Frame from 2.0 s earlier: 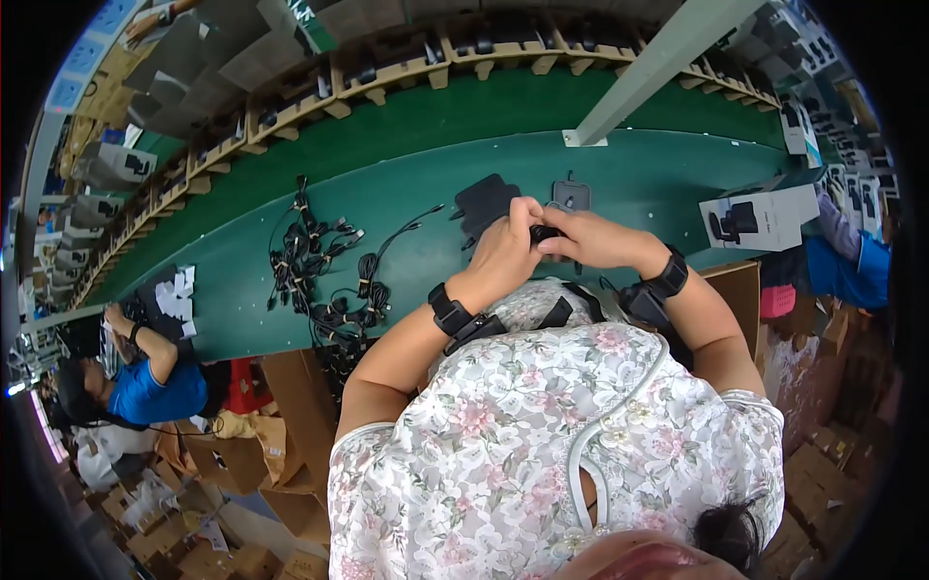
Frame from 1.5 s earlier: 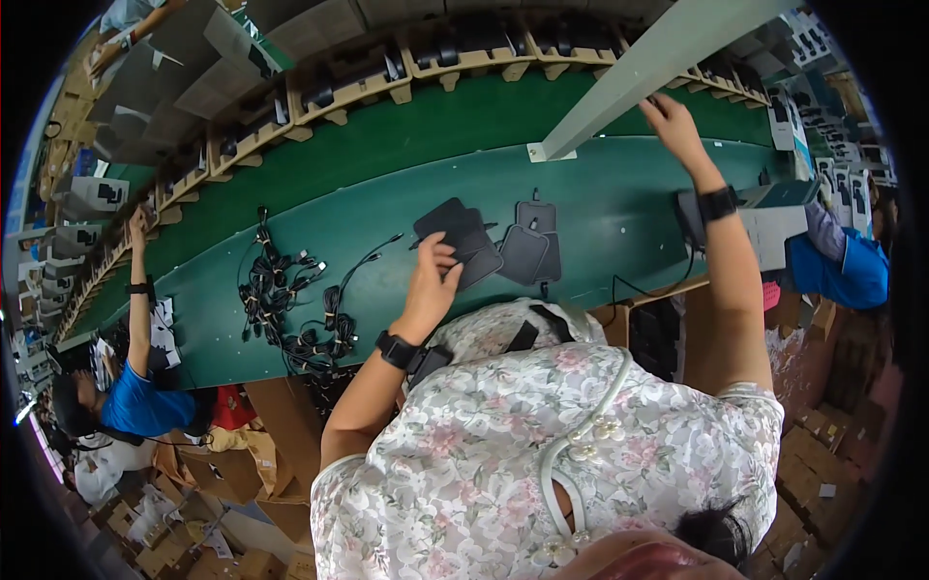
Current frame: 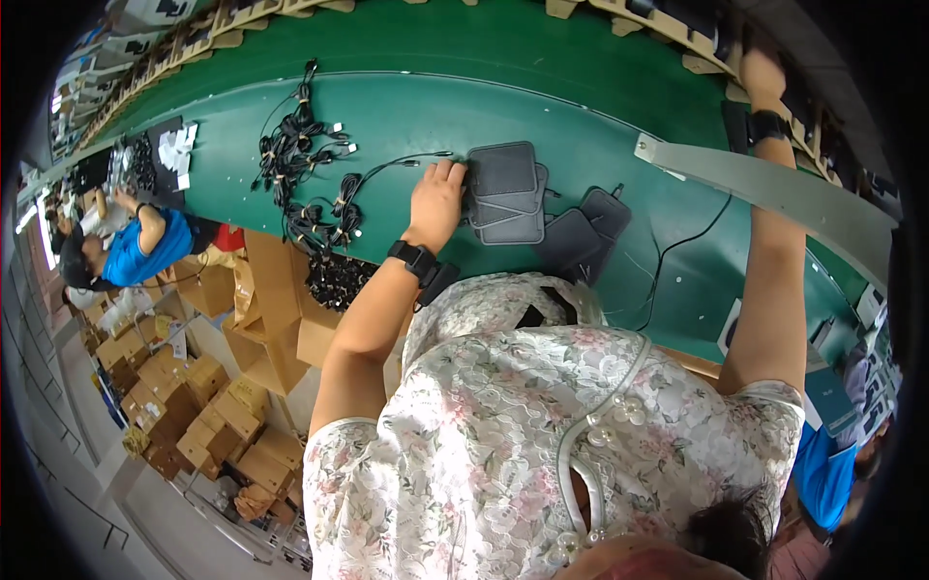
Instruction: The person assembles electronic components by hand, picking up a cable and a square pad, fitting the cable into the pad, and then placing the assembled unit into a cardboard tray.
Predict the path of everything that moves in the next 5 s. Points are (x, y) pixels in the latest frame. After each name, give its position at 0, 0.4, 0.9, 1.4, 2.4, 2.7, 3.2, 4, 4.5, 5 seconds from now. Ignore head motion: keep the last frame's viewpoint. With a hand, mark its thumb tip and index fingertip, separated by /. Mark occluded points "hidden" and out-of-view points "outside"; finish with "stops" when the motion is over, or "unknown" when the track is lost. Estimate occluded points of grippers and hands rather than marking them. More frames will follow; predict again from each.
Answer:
dark square pad: (502, 168) (502, 168) (543, 104) (394, 71) (490, 77) (566, 56) (688, 0) hidden hidden hidden
bundled black USB cable: (347, 196) (347, 196) (347, 196) (347, 196) (347, 196) (347, 196) (392, 184) (382, 195) (375, 130) (433, 127)
left hand: (458, 186)/(461, 168) (459, 167)/(457, 160) (538, 158)/(544, 166) (470, 146)/(463, 132) (510, 128)/(496, 88) (542, 142)/(543, 92) (414, 195)/(410, 169) (404, 211)/(379, 191) (394, 163)/(388, 148) (484, 144)/(461, 97)
right hand: (741, 34)/(748, 19) (776, 100)/(788, 89) (592, 142)/(586, 143) (507, 51)/(523, 52) (502, 75)/(508, 78) (596, 54)/(606, 60) outside outside (721, 3)/outside (508, 137)/(504, 113)

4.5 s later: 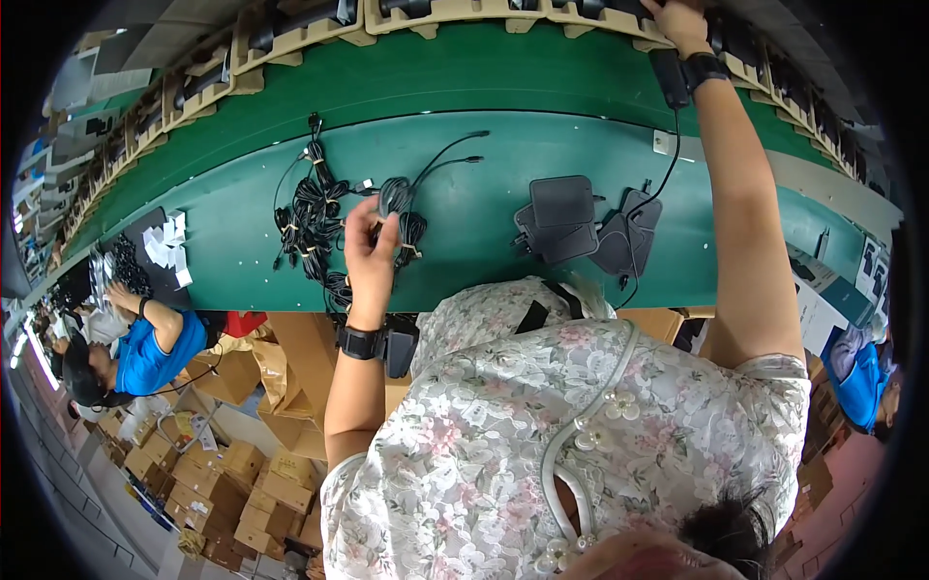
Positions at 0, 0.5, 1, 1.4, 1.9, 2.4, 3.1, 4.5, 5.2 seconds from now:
bundled black USB cable: (390, 203) (468, 183) (581, 161) (577, 203) hidden hidden hidden hidden hidden
dark square pad: (560, 200) (560, 200) (560, 200) (560, 200) (560, 200) (560, 200) (560, 200) (554, 230) outside
left hand: (398, 218)/(388, 205) (477, 190)/(450, 154) (519, 205)/(527, 205) (554, 219)/(561, 202) (502, 202)/(504, 188) (496, 234)/(495, 218) (469, 226)/(456, 206) (517, 203)/(519, 196) (405, 246)/(388, 226)
right hand: outside (496, 181)/(486, 158) (599, 151)/(576, 141) (590, 207)/(588, 182) (748, 115)/(746, 114) (708, 16)/(714, 12) (692, 14)/(711, 16) (553, 211)/(560, 186) outside

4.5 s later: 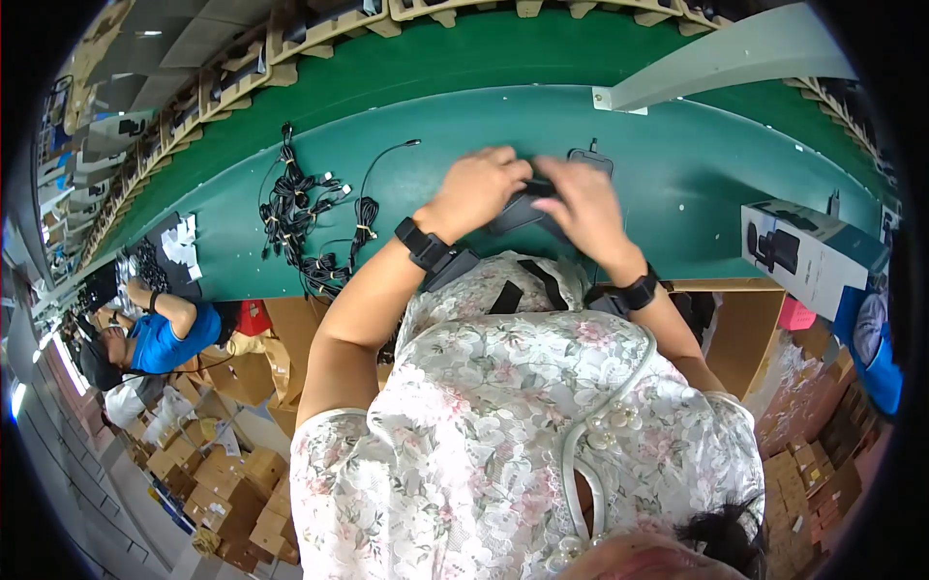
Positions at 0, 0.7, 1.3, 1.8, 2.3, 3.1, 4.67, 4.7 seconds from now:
dark square pad: (533, 190) outside hidden hidden hidden hidden hidden hidden
bundled black USB cable: (364, 222) (391, 209) (397, 197) (467, 145) (528, 203) hidden hidden hidden
left hand: (513, 181)/(515, 174) (401, 235)/(381, 213) (412, 219)/(393, 206) (481, 152)/(472, 141) (531, 178)/(532, 155) (577, 86)/(591, 46) (453, 197)/(448, 160) (448, 203)/(442, 167)
right hand: (553, 187)/(559, 158) outside outside (511, 124)/(496, 102) (535, 180)/(521, 147) (755, 110)/(753, 101) outside outside

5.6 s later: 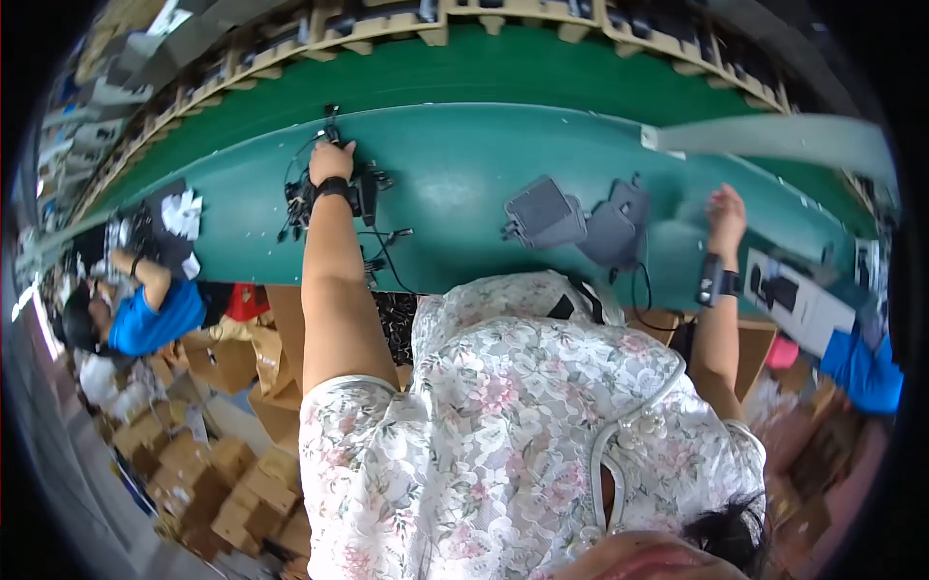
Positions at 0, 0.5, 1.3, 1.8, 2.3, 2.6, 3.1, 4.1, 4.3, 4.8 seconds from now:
bundled black USB cable: (332, 139) (547, 193) (573, 225) (732, 64) hidden hidden hidden hidden hidden hidden
bundled black USB cable: hidden (488, 181) (513, 199) (513, 199) (513, 199) (513, 199) (513, 199) (538, 179) (544, 179) (510, 197)
dark square pad: (537, 206) (537, 206) (537, 206) (537, 206) (537, 206) (537, 206) (537, 206) (576, 186) (608, 151) hidden
left hand: (349, 142)/(335, 140) (548, 197)/(552, 179) (584, 201)/(588, 217) (452, 160)/(441, 148) (448, 191)/(447, 176) (446, 194)/(445, 179) (447, 194)/(446, 178) (540, 184)/(523, 169) (550, 185)/(537, 170) (508, 250)/(493, 196)
right hand: (731, 194)/(727, 189) (552, 196)/(547, 163) (587, 222)/(577, 187) (727, 64)/(735, 63) (739, 63)/(742, 58) (748, 65)/(754, 60) (746, 75)/(750, 65) (604, 197)/(604, 177) (634, 136)/(635, 127) (725, 17)/(724, 8)

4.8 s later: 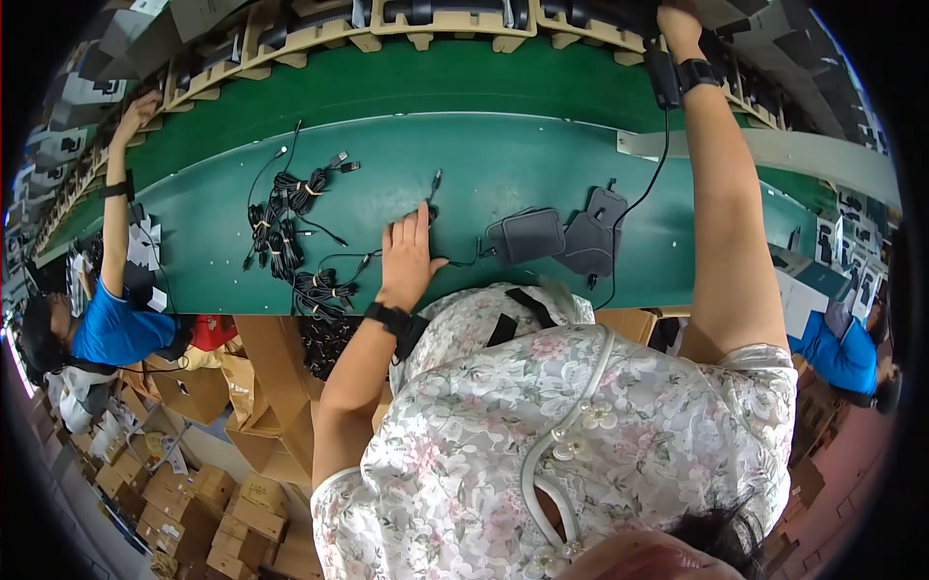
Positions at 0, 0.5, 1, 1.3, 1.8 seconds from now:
bundled black USB cable: (430, 215) (429, 233) (418, 219) (429, 252) (494, 207)
left hand: (445, 258)/(422, 206) (438, 270)/(417, 231) (436, 228)/(420, 217) (458, 217)/(448, 204) (500, 200)/(497, 160)
right hand: outside outside (554, 63)/(555, 23) (467, 232)/(448, 195) (508, 161)/(499, 163)

